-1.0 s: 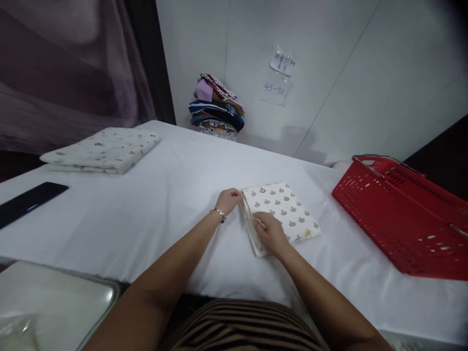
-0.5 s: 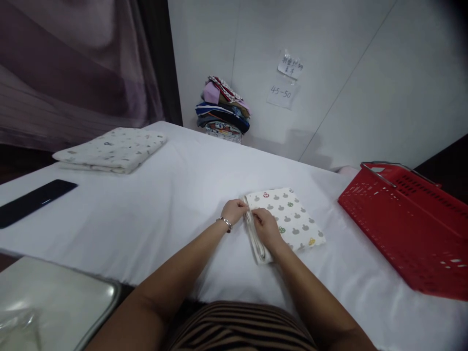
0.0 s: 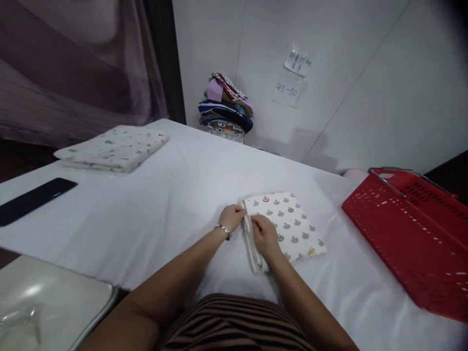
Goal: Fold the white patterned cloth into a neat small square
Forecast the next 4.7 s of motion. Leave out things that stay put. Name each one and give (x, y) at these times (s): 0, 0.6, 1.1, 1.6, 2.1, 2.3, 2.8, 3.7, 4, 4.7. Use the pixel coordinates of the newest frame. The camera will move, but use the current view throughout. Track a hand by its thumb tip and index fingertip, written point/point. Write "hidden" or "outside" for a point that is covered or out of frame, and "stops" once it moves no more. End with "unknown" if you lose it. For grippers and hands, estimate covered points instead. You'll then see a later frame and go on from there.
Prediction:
left hand: (245, 212)/(245, 213) (245, 213)/(243, 217) (244, 211)/(244, 213) (247, 210)/(244, 214) (254, 229)/(251, 231) (256, 231)/(252, 234) (250, 233)/(247, 234) (253, 222)/(251, 218) (254, 213)/(248, 209) (250, 213)/(247, 217)
right hand: (256, 225)/(248, 220) (255, 226)/(248, 218) (252, 227)/(244, 222) (260, 232)/(253, 222) (263, 236)/(257, 230) (263, 236)/(257, 229) (257, 236)/(255, 230) (263, 234)/(259, 233) stops

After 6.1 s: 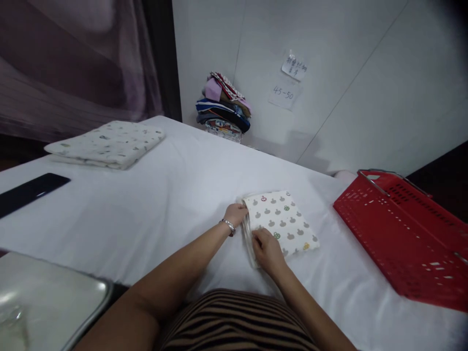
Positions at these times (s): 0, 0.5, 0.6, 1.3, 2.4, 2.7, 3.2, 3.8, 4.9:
white patterned cloth: (279, 224) (279, 226) (279, 226) (276, 225) (278, 224) (276, 223) (273, 220) (252, 211) (262, 222)
left hand: (247, 212)/(249, 215) (247, 207)/(249, 208) (247, 207)/(249, 208) (239, 196)/(239, 194) (257, 194)/(250, 200) (254, 194)/(248, 200) (254, 191)/(248, 196) (226, 194)/(220, 202) (238, 217)/(230, 224)
right hand: (255, 240)/(250, 239) (253, 243)/(248, 238) (253, 243)/(248, 238) (251, 256)/(246, 247) (250, 252)/(245, 246) (248, 251)/(245, 245) (245, 257)/(245, 250) (245, 257)/(239, 251) (284, 227)/(286, 222)

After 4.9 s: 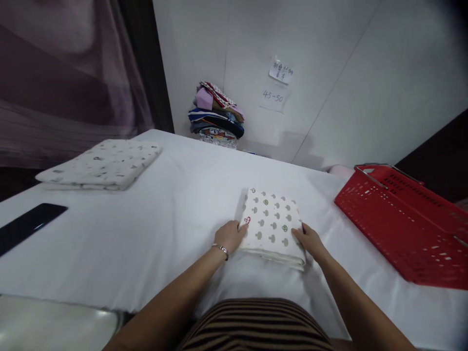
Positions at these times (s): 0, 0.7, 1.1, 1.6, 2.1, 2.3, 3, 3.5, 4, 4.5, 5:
left hand: (247, 225)/(240, 233) (243, 230)/(241, 240) (242, 232)/(240, 238) (242, 232)/(239, 238) (242, 231)/(239, 238) (243, 232)/(238, 238) (247, 229)/(241, 229) (255, 243)/(252, 231) (261, 246)/(262, 245) (260, 250)/(261, 247) (260, 244)/(256, 246)
right hand: (293, 230)/(294, 224) (250, 225)/(249, 211) (240, 213)/(240, 201) (261, 203)/(262, 193) (278, 214)/(279, 204) (288, 215)/(291, 205) (301, 244)/(297, 240) (305, 262)/(300, 253) (298, 257)/(292, 255) (293, 259)/(290, 257) (299, 257)/(292, 257)

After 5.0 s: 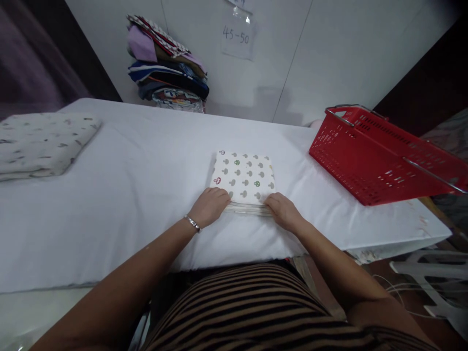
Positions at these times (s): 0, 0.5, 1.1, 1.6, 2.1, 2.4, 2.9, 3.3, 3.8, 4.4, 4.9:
left hand: (230, 201)/(227, 204) (230, 207)/(231, 204) (231, 200)/(229, 203) (230, 197)/(227, 202) (237, 205)/(240, 207) (241, 204)/(243, 204) (256, 202)/(254, 205) (256, 206)/(254, 208) (251, 205)/(252, 207) (230, 204)/(235, 205) (236, 207)/(239, 204)

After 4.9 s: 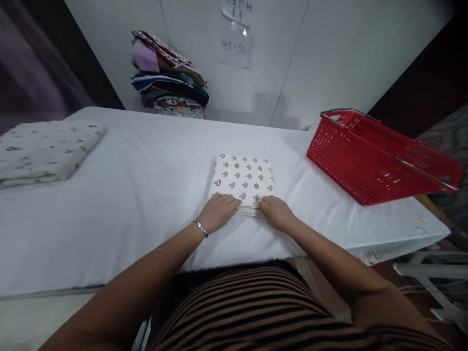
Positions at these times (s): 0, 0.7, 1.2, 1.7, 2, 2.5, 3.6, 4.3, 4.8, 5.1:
left hand: (237, 208)/(239, 205) (236, 201)/(236, 203) (237, 198)/(236, 202) (237, 200)/(238, 201) (237, 199)/(238, 199) (238, 201)/(237, 202) (239, 209)/(238, 208) (238, 202)/(237, 205) (238, 200)/(237, 205) (239, 206)/(238, 205)

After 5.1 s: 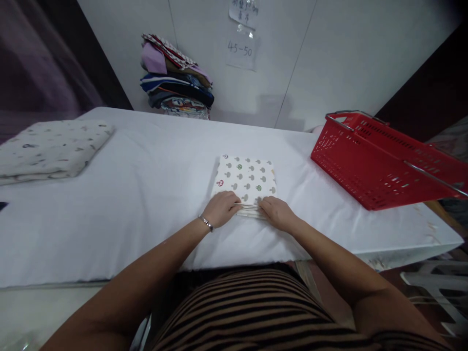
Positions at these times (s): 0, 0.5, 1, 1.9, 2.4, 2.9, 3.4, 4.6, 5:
white patterned cloth: (245, 184) (245, 184) (245, 184) (242, 187) (244, 188) (248, 191) (245, 185) (237, 178) (240, 176)
left hand: (241, 207)/(240, 206) (231, 210)/(234, 207) (229, 211)/(233, 207) (241, 215)/(245, 202) (229, 199)/(234, 190) (217, 184)/(212, 180) (222, 184)/(222, 181) (234, 204)/(234, 208) (235, 206)/(236, 209)
right hand: (260, 209)/(261, 210) (260, 209)/(263, 211) (264, 210)/(265, 214) (256, 192)/(251, 182) (254, 186)/(255, 175) (270, 177)/(277, 176) (262, 168)/(264, 166) (227, 200)/(223, 185) (236, 211)/(232, 194)

